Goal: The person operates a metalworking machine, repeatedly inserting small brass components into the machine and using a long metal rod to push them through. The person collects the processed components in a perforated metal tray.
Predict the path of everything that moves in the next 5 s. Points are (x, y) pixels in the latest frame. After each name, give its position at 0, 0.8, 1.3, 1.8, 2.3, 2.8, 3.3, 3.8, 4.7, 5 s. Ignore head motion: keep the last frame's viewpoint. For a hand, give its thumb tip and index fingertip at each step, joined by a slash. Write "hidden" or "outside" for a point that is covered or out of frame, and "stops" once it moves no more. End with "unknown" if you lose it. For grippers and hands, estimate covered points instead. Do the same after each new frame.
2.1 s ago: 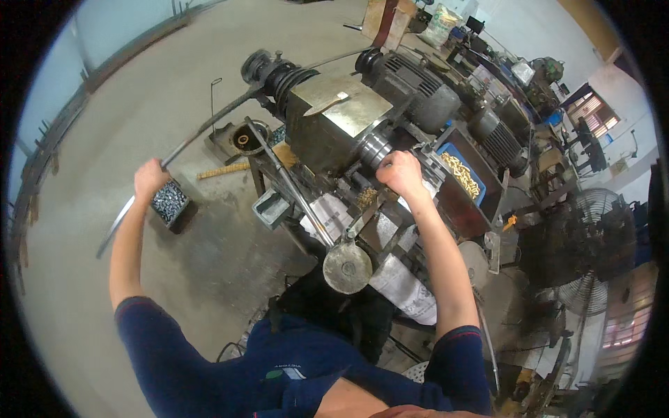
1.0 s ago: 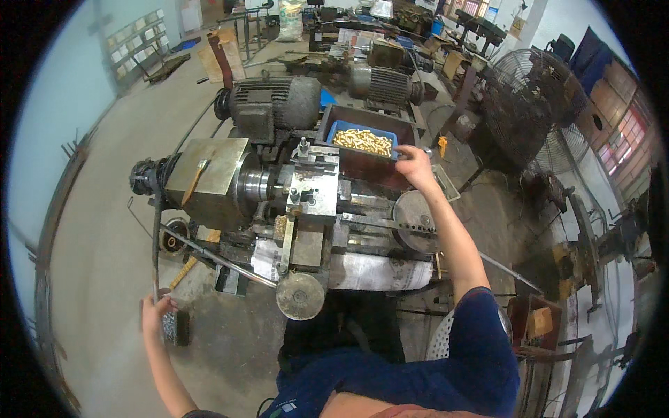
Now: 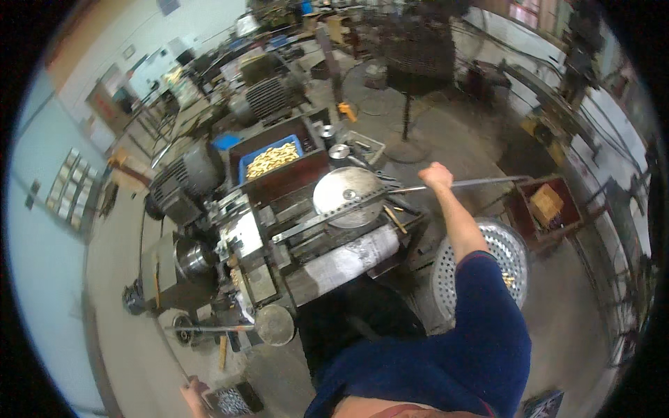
long curved steel collet lever: (175, 358) (169, 356) (174, 357) (176, 362) (177, 369) (197, 393) (197, 393) (197, 393) (185, 389) (164, 395)
steel carriage feed lever on large disc: (460, 184) (464, 203) stops
small brass component: hidden hidden hidden hidden (408, 252) (285, 312) (268, 304) (251, 303) (208, 258) (206, 258)
left hand: (194, 378)/(195, 377) (180, 369)/(186, 368) (184, 369)/(186, 364) (189, 378)/(193, 374) (191, 381)/(194, 379) (277, 312)/(284, 311) (282, 295)/(293, 301) (270, 296)/(272, 300) (213, 392)/(207, 395) (188, 411)/(182, 408)
right hand: (424, 175)/(432, 172) (462, 213)/(460, 204) (487, 285)/(489, 281) (481, 288)/(488, 282) (437, 261)/(419, 254) (326, 323)/(303, 312) (302, 313)/(284, 305) (288, 299)/(274, 297) (226, 255)/(221, 251) (220, 257)/(224, 250)

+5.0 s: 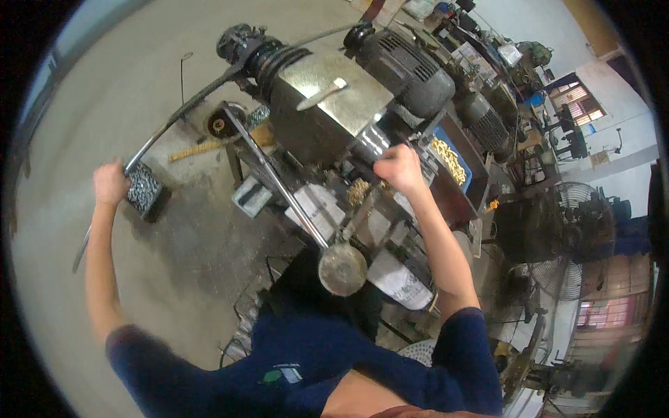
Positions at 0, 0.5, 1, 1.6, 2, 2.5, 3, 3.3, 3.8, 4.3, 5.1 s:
long curved steel collet lever: (137, 158) (157, 170) (157, 170) (157, 170) (157, 170) (157, 170) (157, 170) (157, 170) (157, 153) (141, 140) (211, 141)
steel carriage feed lever on large disc: (461, 339) (461, 339) (462, 329) (428, 341) (425, 338) (478, 326) stops
lathe carriage with steel tool block: (410, 182) (410, 182) (395, 177) (403, 177) (403, 177) (412, 183) stops
small brass component: (387, 159) (394, 160) (394, 160) (394, 160) (394, 160) (394, 160) (394, 160) (394, 160) (385, 154) (383, 154) (407, 152)
left hand: (121, 175)/(120, 164) (179, 148)/(176, 136) (234, 184)/(234, 181) (265, 140)/(259, 140) (259, 140)/(252, 143) (239, 155)/(237, 157) (253, 199)/(242, 194) (243, 197)/(234, 187) (146, 164)/(147, 151) (132, 153)/(131, 148) (189, 168)/(191, 160)
right hand: (381, 167)/(384, 164) (434, 214)/(436, 203) (460, 324)/(467, 317) (413, 356)/(411, 354) (409, 354)/(411, 358) (448, 315)/(466, 306) (413, 326)/(417, 318) (446, 287)/(450, 276) (384, 161)/(386, 157) (381, 165)/(379, 158) (401, 165)/(407, 165)

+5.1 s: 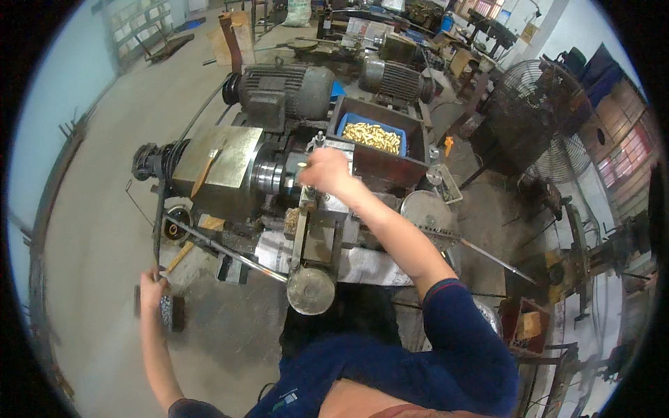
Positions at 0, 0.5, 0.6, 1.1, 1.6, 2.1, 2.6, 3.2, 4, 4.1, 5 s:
long curved steel collet lever: (157, 256) (157, 254) (156, 255) (143, 255) (147, 239) (146, 238) (162, 307) (162, 307) (159, 303) (159, 299) (136, 288)
small brass component: hidden hidden hidden hidden hidden hidden (355, 280) (322, 271) (286, 181) stops
left hand: (165, 280)/(164, 273) (166, 276)/(166, 269) (166, 276)/(166, 271) (152, 277)/(152, 275) (152, 265)/(152, 262) (152, 267)/(150, 262) (333, 268)/(345, 276) (326, 265)/(321, 280) (177, 323)/(166, 322) (175, 322)/(165, 320) (189, 275)/(182, 270)
right hand: (307, 177)/(315, 173) (419, 153)/(415, 146) (437, 167)/(432, 160) (490, 320)/(490, 319) (460, 361)/(462, 359) (464, 351)/(468, 350) (374, 308)/(356, 281) (342, 292)/(327, 280) (299, 193)/(289, 184) (297, 193)/(289, 186) (344, 200)/(337, 188)

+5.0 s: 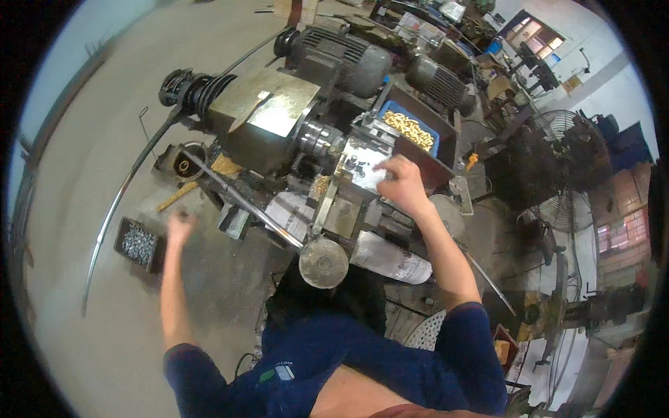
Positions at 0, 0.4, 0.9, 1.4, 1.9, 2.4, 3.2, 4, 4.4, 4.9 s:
long curved steel collet lever: (115, 204) (115, 204) (115, 204) (115, 204) (115, 204) (115, 204) (115, 204) (174, 214) (171, 193) (177, 185)
steel carriage feed lever on large disc: (489, 282) (494, 284) (464, 293) (437, 308) (492, 284) stops
small brass component: (334, 145) (334, 145) (334, 145) (334, 145) (334, 145) (334, 145) (334, 145) (327, 144) (418, 142) hidden
left hand: (190, 217)/(184, 210) (212, 221)/(212, 212) (229, 173)/(224, 176) (225, 173)/(224, 179) (216, 177)/(220, 184) (245, 222)/(234, 222) (220, 225)/(211, 214) (163, 246)/(152, 242) (166, 227)/(159, 225) (165, 222)/(161, 214)
right hand: (383, 183)/(380, 170) (471, 256)/(476, 246) (461, 307)/(466, 304) (428, 320)/(426, 320) (466, 274)/(481, 265) (446, 297)/(449, 291) (394, 197)/(392, 181) (330, 163)/(334, 155) (417, 154)/(415, 147) (459, 233)/(458, 223)

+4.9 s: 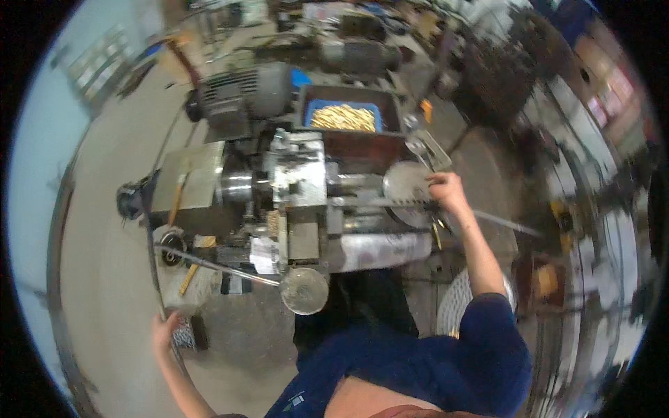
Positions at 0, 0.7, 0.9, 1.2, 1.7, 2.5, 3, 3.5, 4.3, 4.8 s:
long curved steel collet lever: (157, 287) (141, 276) (147, 276) (152, 284) (172, 338) (172, 338) (166, 332) (131, 320) (144, 325) (144, 325)
small brass component: hidden hidden hidden hidden (332, 265) (253, 198) (256, 188) stops
left hand: (173, 314)/(169, 309) (149, 301)/(151, 293) (156, 301)/(155, 296) (159, 306)/(155, 304) (322, 257)/(337, 262) (186, 301)/(178, 291) (189, 347)/(180, 350) (139, 344)/(134, 339) (213, 292)/(210, 287) (188, 258)/(197, 262)
right hand: (432, 189)/(427, 179) (476, 325)/(479, 322) (477, 321)/(480, 317) (477, 305)/(478, 305) (357, 282)/(341, 271) (285, 209)/(276, 200) (270, 194)/(260, 187) (269, 192)/(266, 188) (448, 201)/(445, 194) (485, 233)/(490, 225)

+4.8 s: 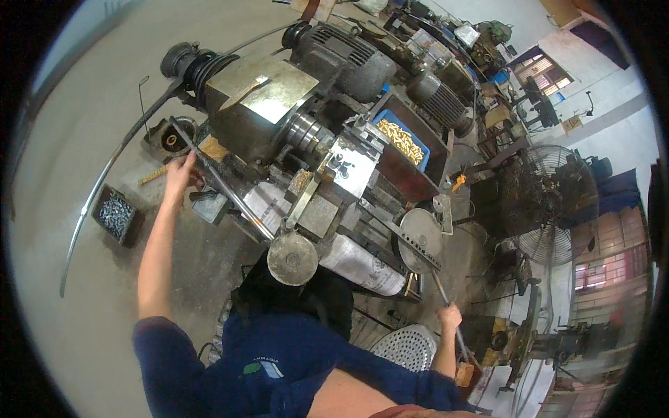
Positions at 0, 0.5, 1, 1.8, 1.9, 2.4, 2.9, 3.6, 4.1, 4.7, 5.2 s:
long curved steel collet lever: (98, 183) (98, 183) (98, 183) (98, 183) (98, 183) (98, 183) (109, 171) (136, 190) (147, 166) (152, 146) (146, 145)
steel carriage feed lever on large disc: (450, 310) (404, 321) (440, 312) (458, 306) stops
small brass component: (325, 143) (325, 143) (325, 143) (325, 143) (325, 143) (325, 143) (314, 138) (326, 137) (416, 156) hidden hidden
left hand: (196, 153)/(199, 163) (204, 150)/(202, 155) (209, 154)/(207, 160) (209, 210)/(200, 203) (201, 212)/(195, 202) (154, 183)/(151, 172) (109, 191)/(99, 193) (136, 219)/(126, 211) (142, 202)/(140, 202) (132, 170)/(135, 164) (130, 166)/(134, 164)
right hand: (441, 310)/(449, 307) (391, 334)/(393, 330) (435, 316)/(444, 313) (403, 309)/(407, 302) (411, 304)/(415, 296) (364, 185)/(363, 168) (315, 151)/(318, 148) (327, 148)/(335, 147) (412, 171)/(415, 156) (422, 367)/(425, 366) (401, 375)/(406, 379)

